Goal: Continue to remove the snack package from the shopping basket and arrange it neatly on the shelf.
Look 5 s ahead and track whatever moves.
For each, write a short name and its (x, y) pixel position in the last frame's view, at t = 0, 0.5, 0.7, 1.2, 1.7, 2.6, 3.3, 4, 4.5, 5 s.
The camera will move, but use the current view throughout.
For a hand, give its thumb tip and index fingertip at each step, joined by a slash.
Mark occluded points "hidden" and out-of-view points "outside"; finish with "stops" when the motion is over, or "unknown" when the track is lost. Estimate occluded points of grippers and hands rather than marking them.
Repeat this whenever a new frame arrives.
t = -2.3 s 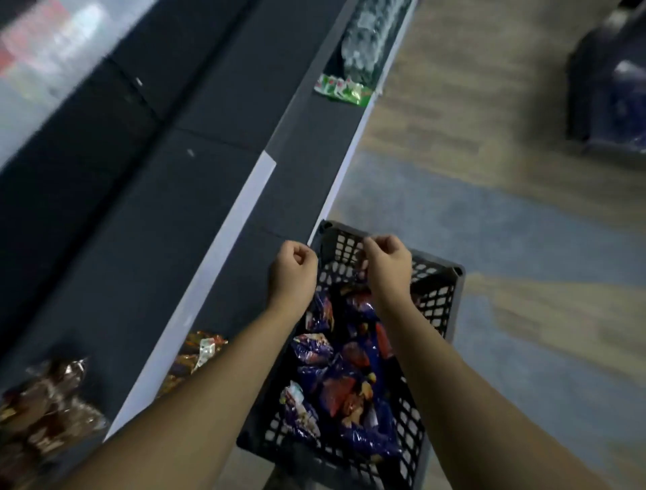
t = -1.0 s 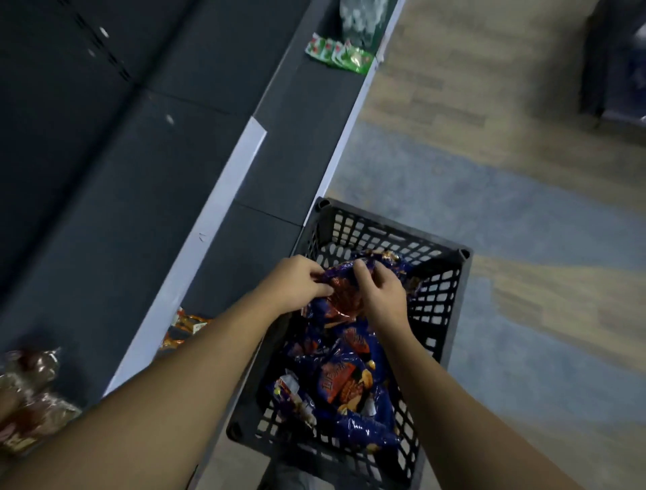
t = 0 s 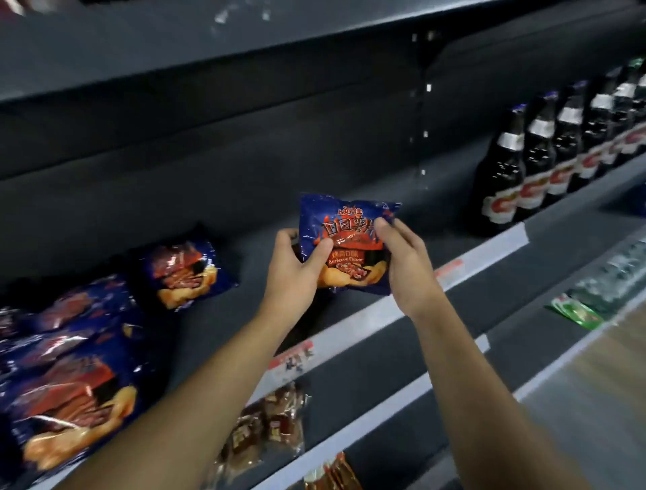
blue chip bag: (348, 242) (196, 272) (184, 284) (176, 290) (169, 282) stops
blue chip bag: outside outside outside outside outside outside outside outside (509, 396) (352, 270)
left hand: (330, 239)/(313, 232) (199, 289)/(168, 268) (191, 306)/(154, 290) (198, 311)/(148, 289) (247, 273)/(251, 275) (559, 474)/(561, 484) outside outside (516, 381)/(506, 374) (331, 257)/(314, 256)
right hand: (374, 220)/(361, 222) (219, 251)/(217, 246) (204, 262)/(200, 258) (214, 259)/(230, 251) (300, 239)/(295, 246) outside outside outside (548, 370)/(541, 375) (375, 237)/(366, 243)

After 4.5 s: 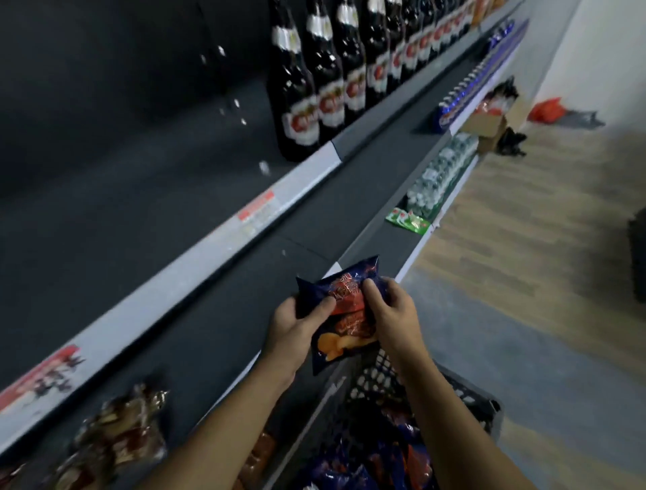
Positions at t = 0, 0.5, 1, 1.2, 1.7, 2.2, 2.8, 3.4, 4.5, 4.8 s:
blue chip bag: (343, 313) (91, 235) outside outside outside stops
blue chip bag: (421, 387) (421, 387) (421, 387) (421, 387) (421, 387) (421, 387) (421, 387) (421, 387) (430, 383) (432, 346)
left hand: (335, 300)/(330, 295) (34, 219)/(15, 225) outside outside outside outside (299, 254)/(302, 261) (389, 385)/(389, 391) (400, 390)/(408, 382) (393, 343)/(402, 338)
right hand: (362, 279)/(359, 286) (109, 177)/(102, 189) outside outside outside outside (348, 241)/(344, 242) (430, 410)/(426, 409) (444, 389)/(446, 402) (450, 359)/(462, 357)

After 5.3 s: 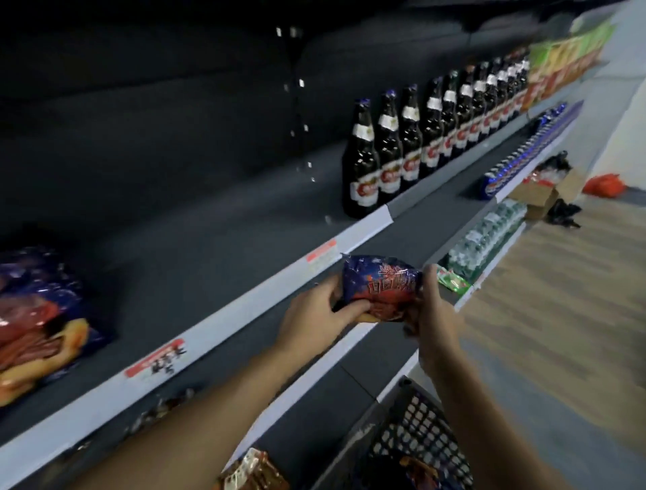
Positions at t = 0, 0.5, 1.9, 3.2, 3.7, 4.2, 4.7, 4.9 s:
blue chip bag: (382, 288) (112, 290) (19, 367) stops
blue chip bag: (428, 473) (428, 473) (428, 473) (428, 473) (420, 478) (434, 470) (429, 361) (405, 308)
left hand: (368, 303)/(355, 283) (77, 309)/(58, 297) (20, 393)/(8, 406) (416, 446)/(413, 449) (411, 488)/(398, 476) (415, 443)/(425, 444) (433, 314)/(425, 308) (412, 280)/(392, 263)
right hand: (429, 261)/(410, 304) (153, 269)/(147, 264) (168, 315)/(151, 312) (451, 462)/(447, 464) outside (463, 441)/(460, 438) (447, 340)/(442, 346) (426, 278)/(420, 287)

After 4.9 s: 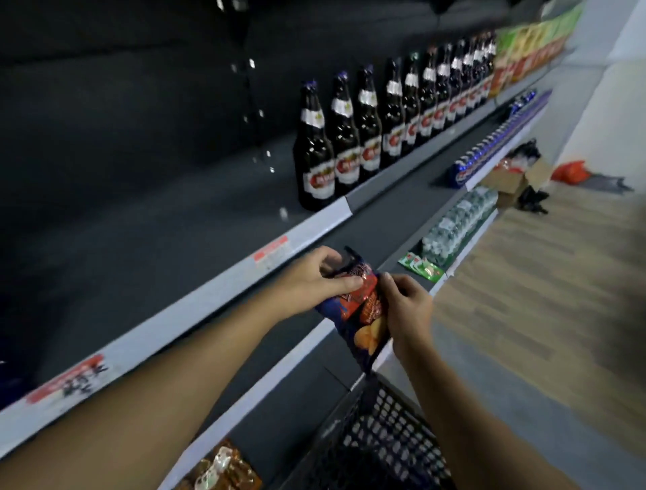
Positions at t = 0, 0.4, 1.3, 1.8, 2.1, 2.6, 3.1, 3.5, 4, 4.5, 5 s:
blue chip bag: (358, 308) (219, 240) (53, 248) (53, 248) (41, 240) stops
blue chip bag: outside outside outside outside outside outside outside outside outside (390, 439) (373, 327)
left hand: (361, 280)/(345, 262) (187, 205)/(183, 187) outside outside (26, 181)/(26, 175) (280, 272)/(277, 270) (364, 403)/(362, 400) outside/(373, 489) outside (380, 417)/(382, 399) (353, 320)/(344, 280)
right hand: (380, 276)/(374, 285) (252, 213)/(247, 229) (87, 236)/(81, 232) (112, 232)/(108, 226) (139, 228)/(125, 224) (306, 262)/(299, 261) (387, 390)/(388, 394) outside outside (410, 433)/(405, 430) (396, 315)/(390, 317)

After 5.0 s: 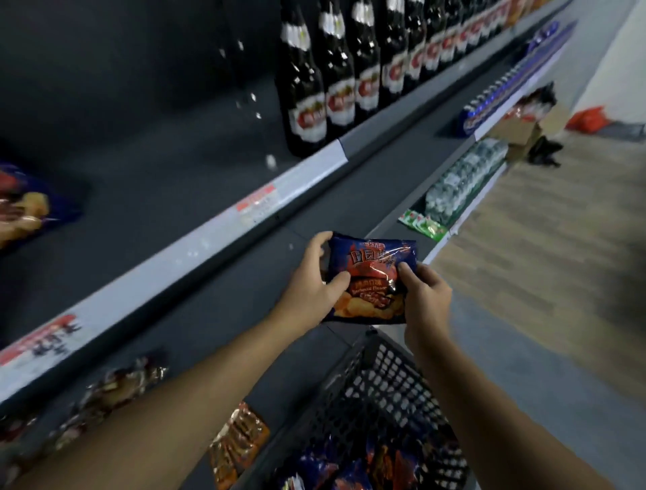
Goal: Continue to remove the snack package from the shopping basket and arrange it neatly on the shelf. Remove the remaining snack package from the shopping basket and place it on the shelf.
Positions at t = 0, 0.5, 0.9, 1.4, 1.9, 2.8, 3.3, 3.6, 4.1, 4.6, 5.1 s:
blue chip bag: (369, 280) (140, 207) (1, 197) outside outside hidden hidden hidden hidden hidden outside
blue chip bag: outside outside outside outside outside outside outside outside (353, 463) (357, 343) (310, 213)
left hand: (348, 273)/(338, 231) (116, 212)/(64, 152) outside (42, 259)/(15, 232) (6, 235)/outside (328, 289)/(332, 295) (353, 414)/(355, 418) (354, 477)/(347, 467) (345, 432)/(347, 430) (350, 319)/(340, 319) (290, 207)/(281, 200)
right hand: (395, 268)/(389, 270) (197, 180)/(185, 185) (69, 169)/(45, 168) (43, 194)/(28, 194) (48, 182)/(57, 176) (346, 288)/(348, 293) (370, 417)/(368, 420) (368, 456)/(367, 454) (354, 424)/(358, 436) (364, 319)/(363, 323) (323, 179)/(320, 185)

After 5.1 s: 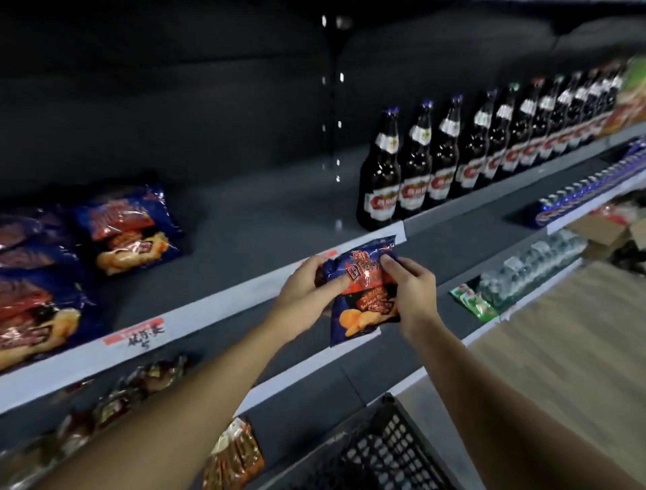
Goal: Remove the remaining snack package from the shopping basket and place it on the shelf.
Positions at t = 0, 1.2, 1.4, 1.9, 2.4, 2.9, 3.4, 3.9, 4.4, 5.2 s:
blue chip bag: (361, 290) (143, 253) (143, 253) (142, 247) stops
blue chip bag: outside outside outside outside outside outside outside outside (376, 447) (237, 288)
left hand: (346, 279)/(340, 270) (136, 281)/(116, 254) (145, 280)/(115, 254) (206, 260)/(206, 256) (368, 319)/(370, 322) (353, 460)/(351, 466) outside outside/(334, 484) (371, 414)/(365, 409) (203, 270)/(185, 257)
right hand: (380, 260)/(376, 265) (171, 233)/(165, 230) (174, 229)/(188, 225) (248, 232)/(248, 238) (402, 320)/(405, 327) (383, 485)/outside outside outside (380, 436)/(379, 435) (257, 268)/(251, 262)

